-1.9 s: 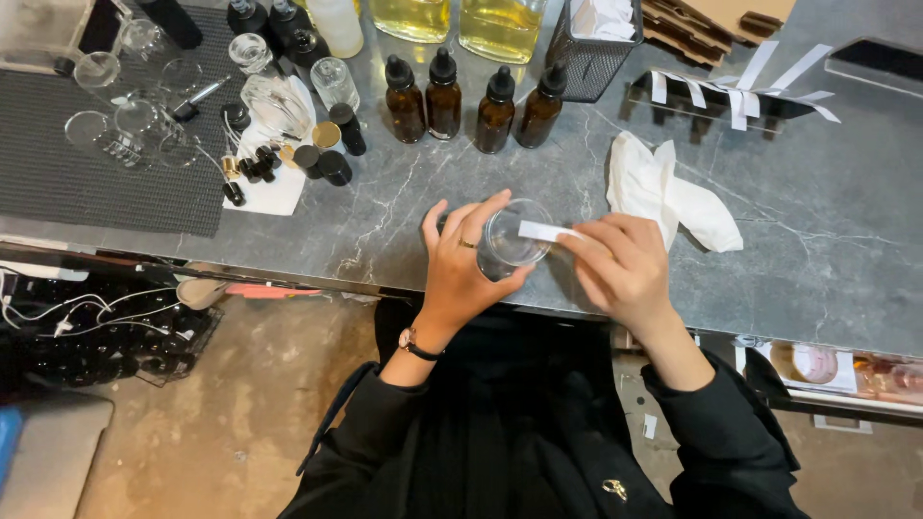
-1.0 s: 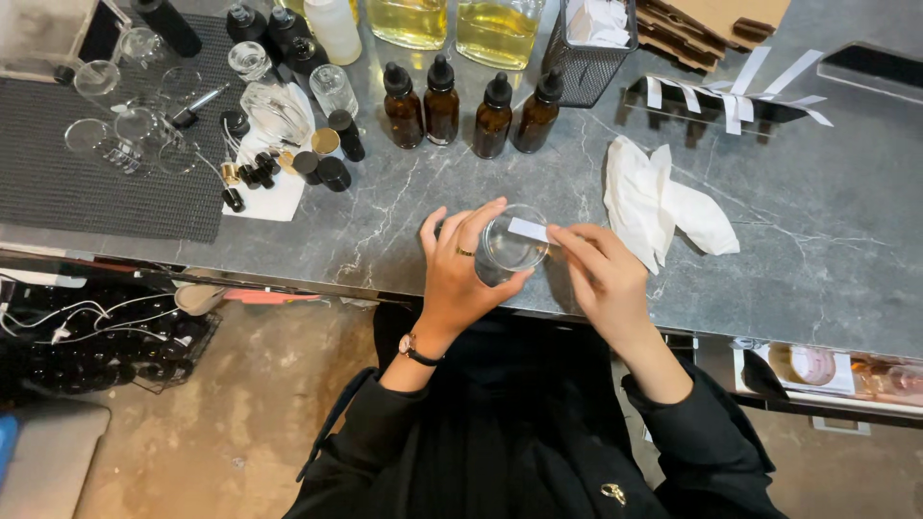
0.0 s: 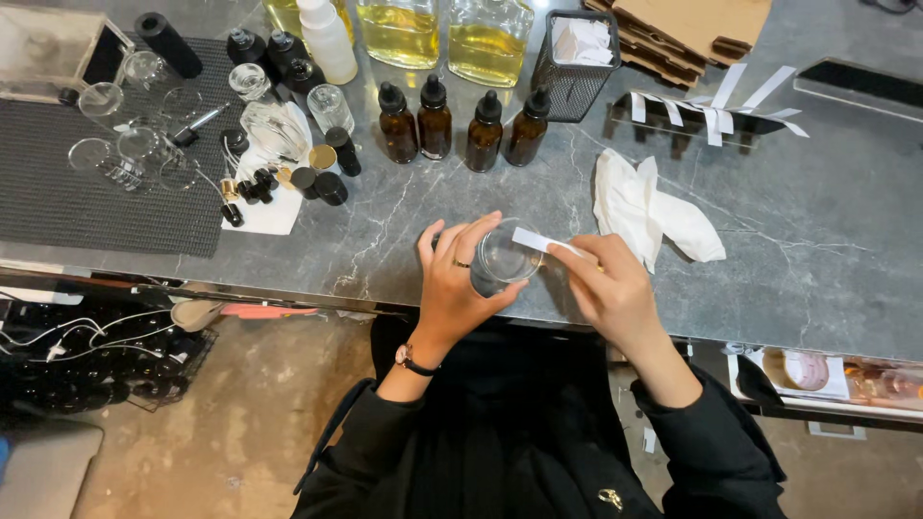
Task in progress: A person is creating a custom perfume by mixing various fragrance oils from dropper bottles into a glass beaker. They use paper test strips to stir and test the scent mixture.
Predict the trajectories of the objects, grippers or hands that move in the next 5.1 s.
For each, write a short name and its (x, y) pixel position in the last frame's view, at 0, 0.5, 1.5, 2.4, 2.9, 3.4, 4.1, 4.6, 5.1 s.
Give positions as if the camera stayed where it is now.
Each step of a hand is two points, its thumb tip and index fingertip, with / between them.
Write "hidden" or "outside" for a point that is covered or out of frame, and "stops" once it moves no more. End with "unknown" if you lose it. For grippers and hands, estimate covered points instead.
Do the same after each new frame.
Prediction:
white paper test strip: (542, 242) (541, 249) (536, 243) (549, 250) (541, 263) (539, 250) (536, 256) (535, 246) (536, 256)
right hand: (568, 263)/(552, 252) (565, 268)/(551, 256) (558, 262)/(547, 251) (568, 270)/(557, 259) (567, 281)/(550, 272) (562, 265)/(549, 251) (568, 270)/(542, 255) (569, 263)/(551, 247) (567, 280)/(540, 261)

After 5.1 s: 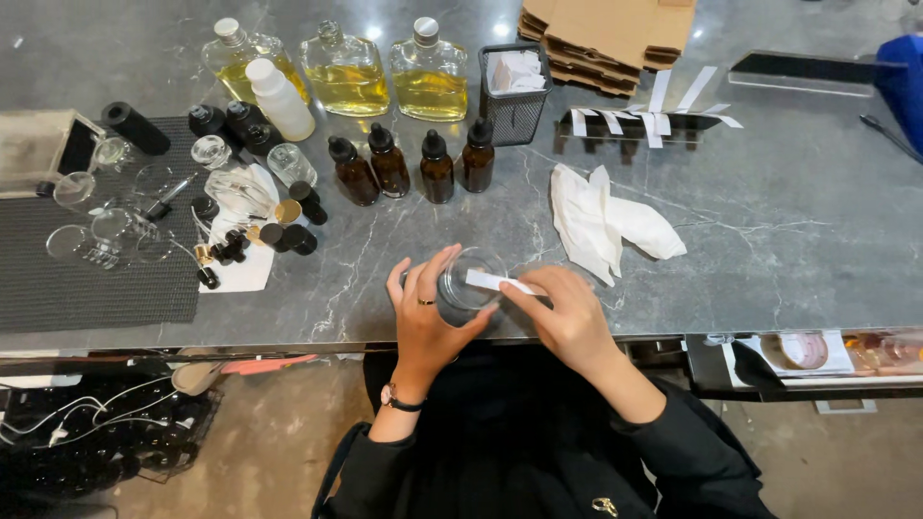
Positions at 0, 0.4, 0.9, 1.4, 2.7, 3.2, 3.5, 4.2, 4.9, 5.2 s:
white paper test strip: (496, 283) (541, 278) (836, 92) (753, 94) (725, 121) (714, 130) stops
crumpled white tissue: (606, 222) (606, 222) (606, 222) (606, 222) (606, 222) (606, 222) (606, 222) (510, 239) (505, 262) (496, 271)
left hand: (496, 304)/(452, 251) (498, 306)/(460, 250) (499, 297)/(467, 248) (496, 295)/(464, 243) (499, 298)/(465, 243) (498, 301)/(469, 245) (497, 301)/(464, 248) (496, 312)/(467, 252) (494, 318)/(465, 247) (484, 322)/(460, 246)
right hand: (531, 301)/(504, 286) (564, 284)/(553, 268) (815, 103)/(825, 96) (743, 101)/(743, 101) (736, 125)/(722, 111) (742, 137)/(718, 120) (767, 183)/(795, 104) (551, 263)/(520, 256) (514, 290)/(484, 282) (489, 310)/(466, 301)

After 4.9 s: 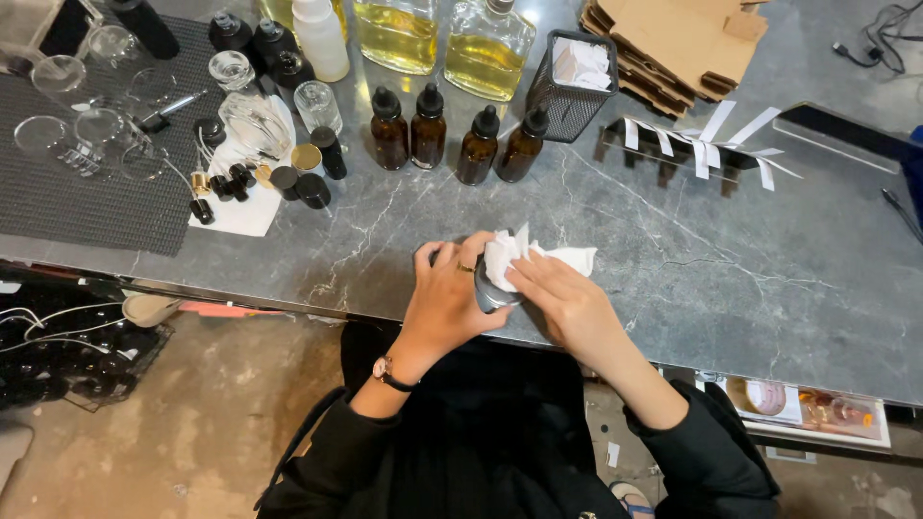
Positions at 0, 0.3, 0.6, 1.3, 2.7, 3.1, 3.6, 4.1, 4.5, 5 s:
clear glass beaker: (495, 284) (494, 279) (496, 284) (497, 280) (498, 274) (504, 272) (503, 257) stops
crumpled white tissue: (528, 259) (519, 268) (524, 269) (540, 268) (516, 289) (539, 261) (587, 259) stops
left hand: (505, 314)/(494, 237) (494, 317)/(490, 235) (497, 317)/(492, 234) (496, 313)/(490, 233) (498, 315)/(490, 234) (502, 317)/(491, 232) (509, 292)/(485, 226) (518, 310)/(481, 216) stops
right hand: (536, 292)/(505, 277) (508, 307)/(483, 293) (542, 304)/(504, 293) (557, 302)/(519, 289) (523, 314)/(487, 303) (567, 276)/(532, 264) (667, 192)/(641, 159) (600, 61)/(588, 62) (591, 41)/(582, 44) (578, 44)/(568, 38)

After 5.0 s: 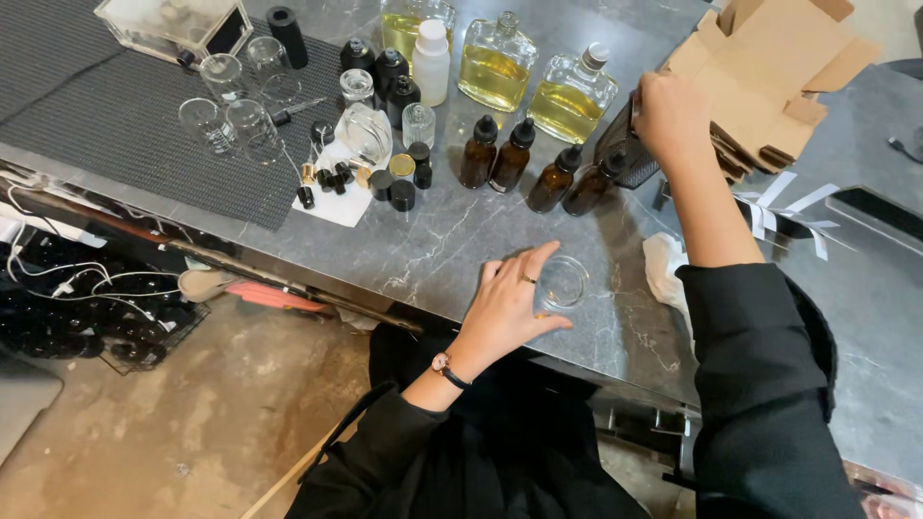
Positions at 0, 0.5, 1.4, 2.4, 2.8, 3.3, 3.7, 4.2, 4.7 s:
white paper test strip: hidden hidden hidden hidden hidden hidden (658, 115) (660, 111) (657, 159)
left hand: (570, 328)/(556, 246) (570, 326)/(554, 245) (567, 321)/(554, 244) (570, 324)/(562, 259) (573, 320)/(564, 265) (572, 319)/(565, 272) (571, 317)/(563, 273) (570, 316)/(564, 275) (566, 295)/(555, 260)
right hand: (651, 109)/(643, 103) (659, 104)/(667, 102) (700, 108)/(687, 104) (704, 121)/(675, 113) (684, 126)/(681, 123) (682, 111)/(668, 109) (697, 111)/(675, 110) (702, 88)/(675, 90) (692, 166)/(696, 153)

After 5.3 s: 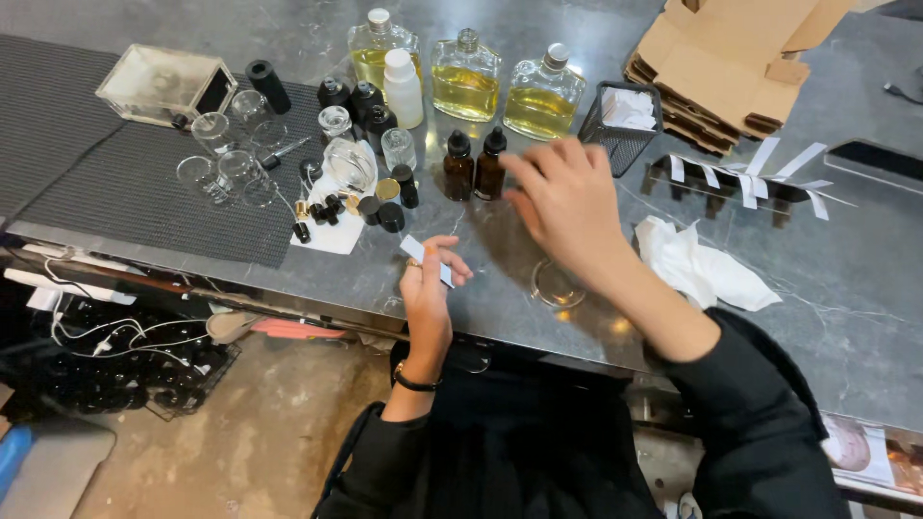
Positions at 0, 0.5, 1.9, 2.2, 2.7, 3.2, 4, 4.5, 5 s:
white paper test strip: (425, 259) (437, 254) (506, 316) (507, 313) (495, 303) (492, 303) (494, 301) (480, 277) (441, 190)
amber glass bottle: (489, 173) (490, 189) (532, 275) (532, 279) (514, 274) (511, 274) (514, 274) (508, 251) (487, 200)
black-capped glass dropper: (495, 141) hidden (588, 290) (640, 283) (657, 280) (647, 281) (611, 263) (525, 231) (490, 176)
left hand: (427, 248)/(454, 243) (478, 251)/(464, 224) (502, 274)/(523, 256) (514, 287)/(521, 262) (505, 291)/(505, 255) (505, 284)/(502, 255) (506, 286)/(503, 253) (505, 279)/(488, 243) (466, 201)/(436, 160)
right hand: (506, 195)/(503, 171) (496, 182)/(505, 163) (594, 296)/(603, 287) (654, 282)/(666, 275) (677, 282)/(687, 274) (666, 284)/(676, 276) (636, 261)/(647, 251) (500, 266)/(529, 174) (483, 213)/(484, 124)

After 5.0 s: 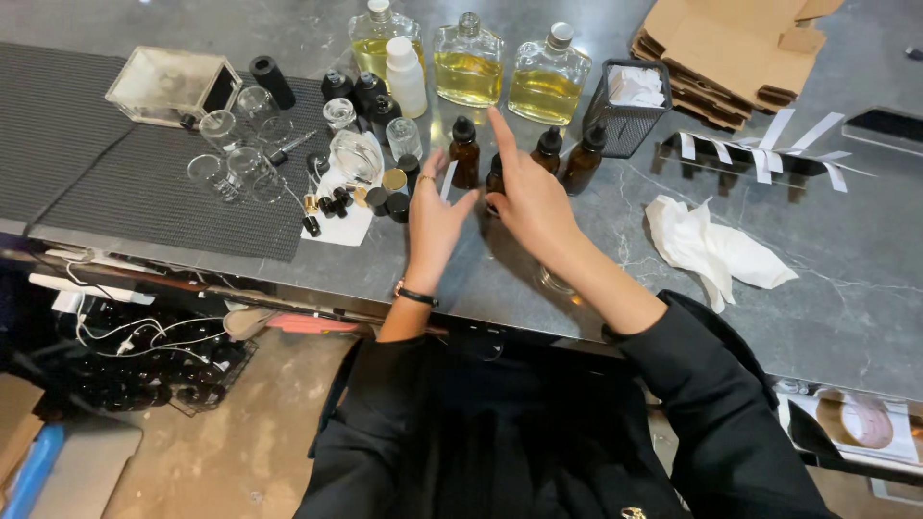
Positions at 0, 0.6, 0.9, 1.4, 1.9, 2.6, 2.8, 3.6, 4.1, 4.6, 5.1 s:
white paper test strip: (448, 179) (444, 190) (479, 267) (529, 307) (525, 301) (499, 291) (498, 291) (500, 289) (506, 284) (459, 208) (456, 198)
black-capped glass dropper: (498, 163) (501, 144) stops
amber glass bottle: (464, 161) (457, 186) (489, 231) (541, 260) (539, 269) (513, 260) (513, 260) (514, 259) (519, 258) (468, 201) (466, 167)
black-capped glass dropper: (463, 130) (470, 157) (530, 226) (607, 274) (677, 273) (657, 271) (656, 272) (657, 269) (633, 249) (468, 175) (465, 140)
amber dropper bottle: (547, 151) (547, 151) (547, 151) (547, 151) (547, 151) (547, 151) (547, 151) (547, 151) (547, 151) (547, 151) (554, 178)
left hand: (474, 189)/(443, 149) (474, 197)/(449, 167) (487, 248)/(473, 213) (528, 269)/(531, 241) (531, 280)/(528, 251) (514, 270)/(506, 243) (513, 269)/(505, 245) (514, 270)/(506, 246) (516, 272)/(508, 242) (484, 217)/(463, 192) (479, 201)/(444, 162)
right hand: (492, 201)/(490, 110) (496, 185)/(511, 113) (534, 231)/(533, 209) (613, 278)/(618, 265) (694, 274)/(684, 272) (673, 273)/(669, 271) (672, 272)/(668, 271) (674, 271)/(670, 270) (656, 247)/(652, 243) (557, 154)/(554, 113) (558, 170)/(558, 151)

